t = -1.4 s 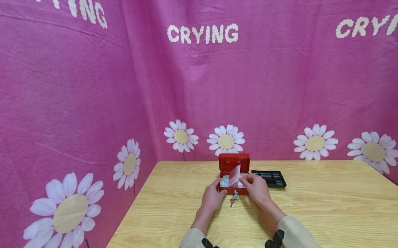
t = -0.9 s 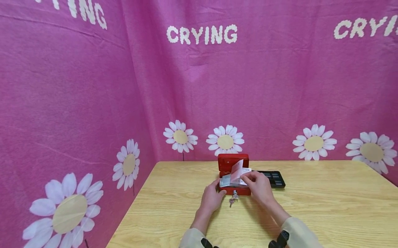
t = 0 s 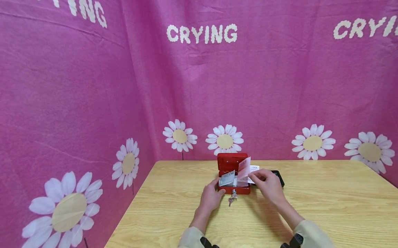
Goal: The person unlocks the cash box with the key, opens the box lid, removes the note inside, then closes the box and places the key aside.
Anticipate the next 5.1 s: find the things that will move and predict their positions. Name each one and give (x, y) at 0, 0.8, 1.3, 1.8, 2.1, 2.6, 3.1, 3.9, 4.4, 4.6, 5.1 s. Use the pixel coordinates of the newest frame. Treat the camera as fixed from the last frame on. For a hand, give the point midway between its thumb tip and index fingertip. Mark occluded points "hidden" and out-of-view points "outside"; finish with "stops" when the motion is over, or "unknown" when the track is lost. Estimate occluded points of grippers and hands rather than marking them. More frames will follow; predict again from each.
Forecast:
pink 100 yuan banknote: (246, 171) (256, 176) (260, 181) (258, 186) (260, 189) (260, 191) (260, 194) stops
right hand: (250, 173) (260, 179) (266, 183) (267, 188) (267, 189) (267, 192) (268, 193) (268, 183) (265, 184) (264, 183) (256, 179)

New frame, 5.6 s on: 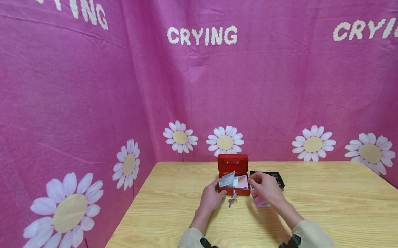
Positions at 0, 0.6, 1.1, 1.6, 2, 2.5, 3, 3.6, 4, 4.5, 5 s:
green 50 yuan banknote: (228, 180) (228, 180) (228, 180) (228, 179) (226, 179) (226, 178) (226, 176) (227, 174) (230, 173) (237, 170) (248, 171)
right hand: (249, 177) (241, 177) (237, 176) (235, 177) (232, 178) (231, 178) (232, 177) (235, 176) (239, 174) (246, 172) (257, 173)

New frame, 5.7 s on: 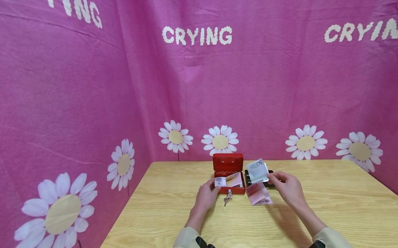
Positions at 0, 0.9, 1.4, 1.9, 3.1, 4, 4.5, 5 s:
green 50 yuan banknote: (257, 172) (277, 178) (282, 185) (280, 191) (281, 195) stops
right hand: (267, 173) (286, 179) (290, 184) (287, 189) (267, 180) (246, 179) (242, 179) (241, 179)

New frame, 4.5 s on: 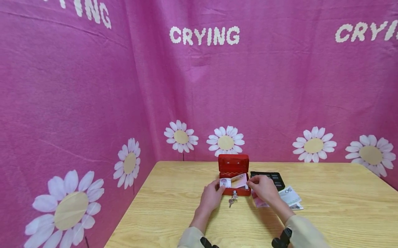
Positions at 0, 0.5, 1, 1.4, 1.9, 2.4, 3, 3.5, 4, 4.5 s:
orange-brown 20 yuan banknote: (239, 181) (239, 180) (238, 180) (237, 179) (237, 178) (238, 176) (241, 175) (244, 175) (250, 182) (255, 188)
right hand: (248, 180) (247, 180) (246, 181) (245, 182) (244, 181) (244, 177) (249, 176) (252, 178) (256, 182) (261, 188)

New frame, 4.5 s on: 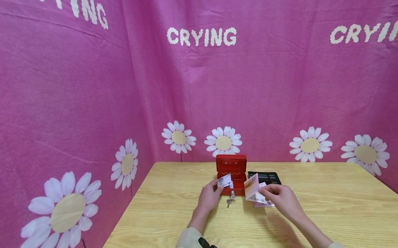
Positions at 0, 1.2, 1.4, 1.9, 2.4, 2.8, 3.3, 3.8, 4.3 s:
orange-brown 20 yuan banknote: (253, 188) (266, 207) (266, 209) (266, 216) stops
right hand: (259, 188) (271, 207) (272, 209) (273, 212) (273, 213) (271, 204) (254, 192) (242, 184) (237, 180)

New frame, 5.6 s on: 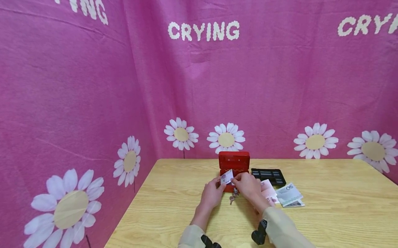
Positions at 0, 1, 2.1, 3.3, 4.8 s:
purple 5 yuan banknote: (227, 177) (242, 171) (284, 183) (297, 204) (298, 216)
right hand: (234, 177) (248, 172) (289, 182) (306, 203) (307, 207)

